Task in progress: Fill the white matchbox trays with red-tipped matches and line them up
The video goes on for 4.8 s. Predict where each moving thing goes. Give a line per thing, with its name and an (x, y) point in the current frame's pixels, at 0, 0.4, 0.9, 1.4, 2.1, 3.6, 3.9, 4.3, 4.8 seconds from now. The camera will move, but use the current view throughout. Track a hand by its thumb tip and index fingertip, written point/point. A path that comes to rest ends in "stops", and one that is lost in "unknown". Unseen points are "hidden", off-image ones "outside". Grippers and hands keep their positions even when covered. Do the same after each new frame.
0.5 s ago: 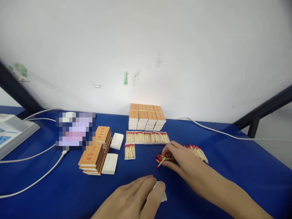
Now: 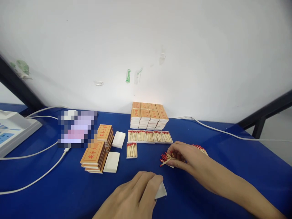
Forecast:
bunch of red-tipped matches: (168, 158) (174, 154) (169, 174) (157, 188) (157, 190) (159, 189) (159, 190) (159, 190) hidden
small bunch of red-tipped matches: hidden (168, 160) (168, 160) (168, 160) (168, 160) (168, 164) (169, 166) (167, 171) (158, 185)
left hand: (142, 191)/(162, 180) (147, 187)/(160, 179) (151, 193)/(155, 168) (149, 189)/(151, 161) (152, 190)/(153, 163) (146, 195)/(161, 170) (146, 195)/(159, 168) (145, 194)/(158, 168) (147, 194)/(157, 169)
right hand: (166, 157)/(170, 162) (172, 152)/(175, 158) (168, 175)/(168, 177) (157, 186)/(158, 193) (156, 182)/(156, 192) (168, 160)/(170, 168) (170, 160)/(172, 169) (171, 169)/(170, 178) (162, 185)/(155, 191)

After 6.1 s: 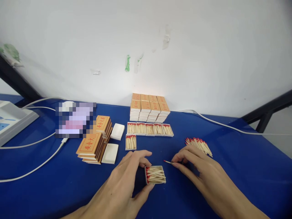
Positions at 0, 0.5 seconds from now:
right hand: (175, 160)/(174, 165) (165, 174)/(157, 187)

